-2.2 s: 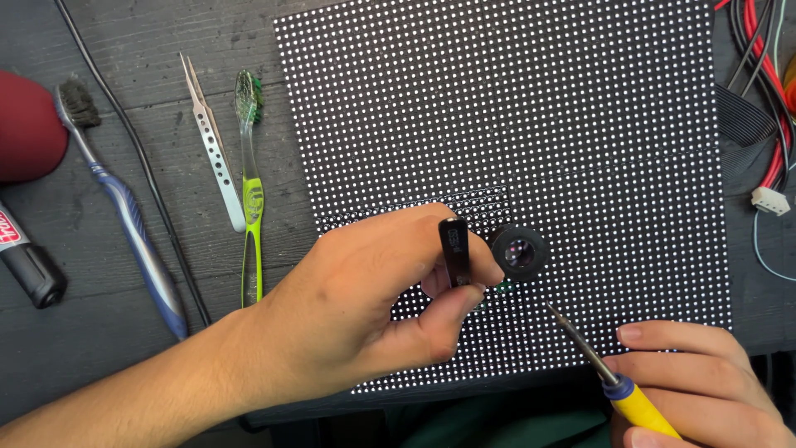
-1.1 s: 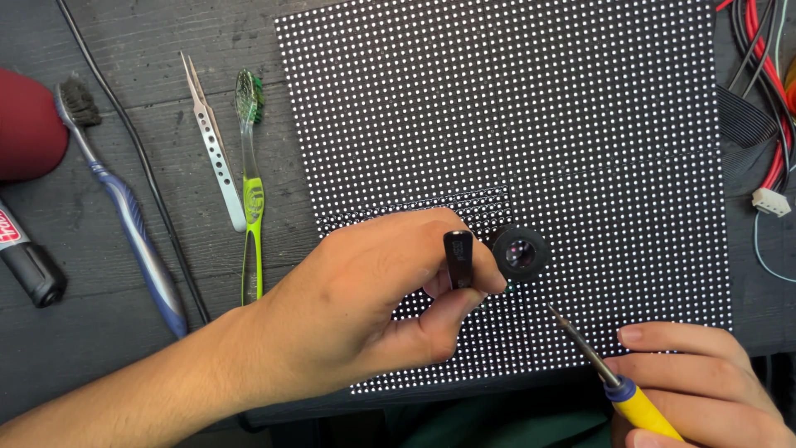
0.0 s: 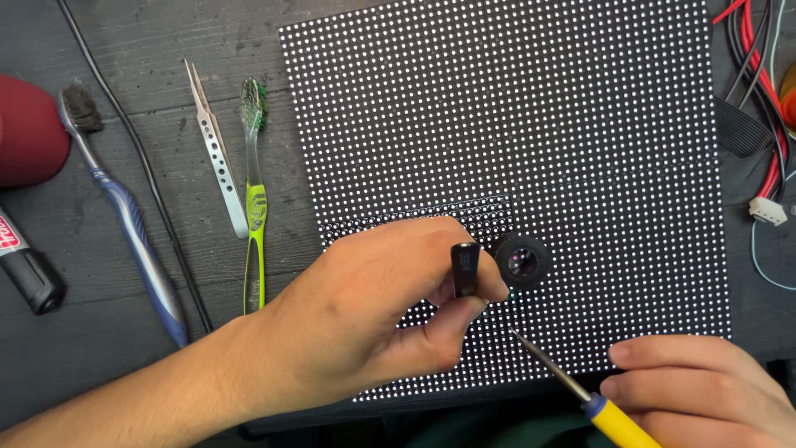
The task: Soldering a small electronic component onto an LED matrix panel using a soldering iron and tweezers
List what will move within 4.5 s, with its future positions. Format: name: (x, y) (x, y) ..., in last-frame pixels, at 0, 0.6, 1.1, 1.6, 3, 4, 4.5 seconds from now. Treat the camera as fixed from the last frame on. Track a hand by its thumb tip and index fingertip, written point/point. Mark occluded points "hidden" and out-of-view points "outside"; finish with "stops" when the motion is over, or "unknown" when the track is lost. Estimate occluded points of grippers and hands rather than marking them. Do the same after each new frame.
yellow and blue soldering iron: (601, 412) (564, 396) (561, 393) (558, 392) (556, 390) (572, 394) (586, 403)
right hand: (628, 441)/(628, 428) (570, 435)/(579, 399) (568, 431)/(577, 397) (566, 432)/(580, 394) (561, 428)/(577, 391) (579, 427)/(588, 401) (614, 440)/(612, 422)

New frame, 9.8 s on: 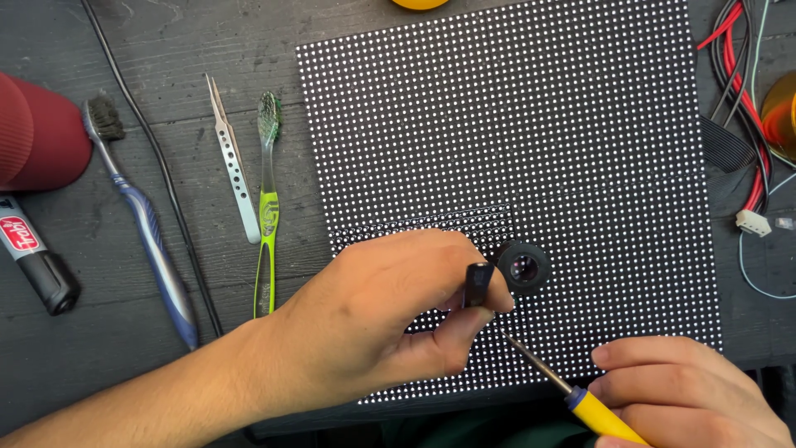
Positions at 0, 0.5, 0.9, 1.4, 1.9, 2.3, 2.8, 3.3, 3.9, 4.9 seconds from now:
black tweezers: (476, 286) (473, 281) (444, 241) (400, 194) (407, 262) (403, 286) (408, 287) (408, 302) (411, 356) (416, 394)
yellow and blue soldering iron: (581, 403) (581, 403) (585, 404) (594, 402) (602, 399) (605, 401) (624, 415) stops
small black magnifying loupe: (524, 268) (524, 268) (524, 268) (524, 268) (524, 268) (524, 268) (527, 241) (531, 231) stops
left hand: (482, 307)/(495, 305) (486, 307)/(498, 297) (476, 288)/(485, 267) (432, 237)/(456, 209) (433, 288)/(448, 272) (463, 297)/(466, 277) (466, 280)/(480, 263) (446, 307)/(464, 300) (471, 334)/(493, 335) (467, 349)/(489, 352)
right hand: (594, 435)/(603, 425) (595, 434)/(606, 426) (597, 440)/(600, 416) (608, 447)/(614, 416) (620, 443)/(621, 417) (625, 446)/(623, 416) outside/(635, 425) outside/(634, 431) (642, 443)/(639, 426) outside/(634, 432)

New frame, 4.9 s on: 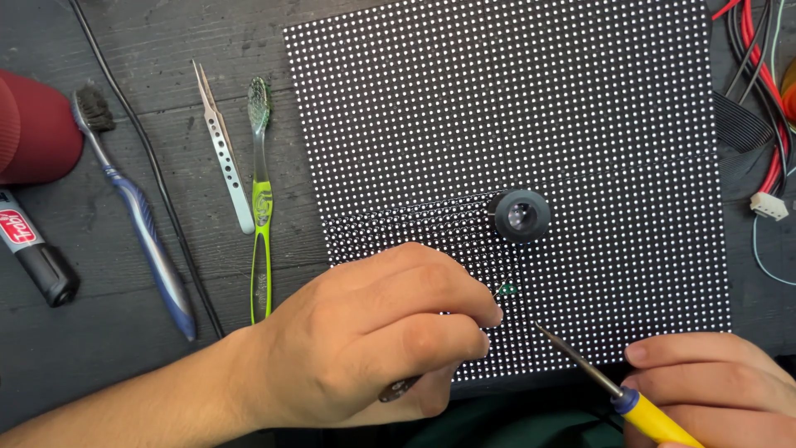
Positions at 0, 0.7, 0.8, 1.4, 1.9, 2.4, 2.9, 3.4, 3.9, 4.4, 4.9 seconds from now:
left hand: (455, 340)/(478, 344) (453, 343)/(476, 347) (454, 346)/(474, 350) (453, 341)/(468, 342) (451, 336)/(471, 339) (451, 341)/(466, 348) (446, 345)/(463, 349) (446, 345)/(463, 355) stops
right hand: (630, 439)/(637, 423) (632, 435)/(641, 419) (631, 435)/(644, 422) (623, 431)/(641, 418) (626, 426)/(639, 414) (625, 425)/(638, 413) (629, 428)/(640, 406) (628, 426)/(641, 410) (628, 430)/(639, 408) (632, 434)/(640, 409) (625, 433)/(639, 417)

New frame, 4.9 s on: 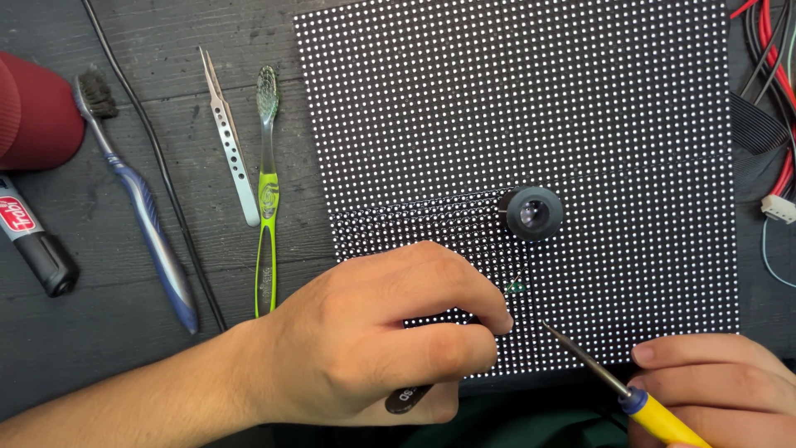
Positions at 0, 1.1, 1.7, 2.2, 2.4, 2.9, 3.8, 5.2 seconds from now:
black tweezers: (408, 397) (407, 397) (407, 395) (407, 396) (406, 397) (369, 344) (435, 346) (388, 256)
left hand: (458, 343)/(480, 354) (459, 343)/(477, 357) (453, 340)/(477, 351) (452, 343)/(477, 354) (454, 343)/(477, 357) (452, 330)/(468, 337) (468, 317)/(479, 318) (423, 292)/(435, 261)

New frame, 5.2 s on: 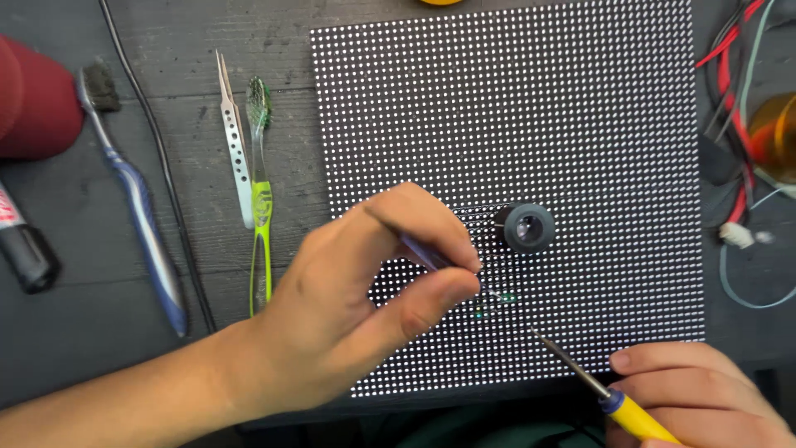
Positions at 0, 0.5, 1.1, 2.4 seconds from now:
black tweezers: (423, 251) (374, 221) (378, 257) (482, 151)
yellow and blue soldering iron: (618, 407) (621, 400) (607, 394) hidden
left hand: (458, 284)/(464, 259) (377, 292)/(401, 275) (375, 313)/(395, 289) (447, 209)/(505, 152)
right hand: (620, 446)/(629, 421) (606, 425)/(631, 417) (635, 441)/(626, 428) unknown

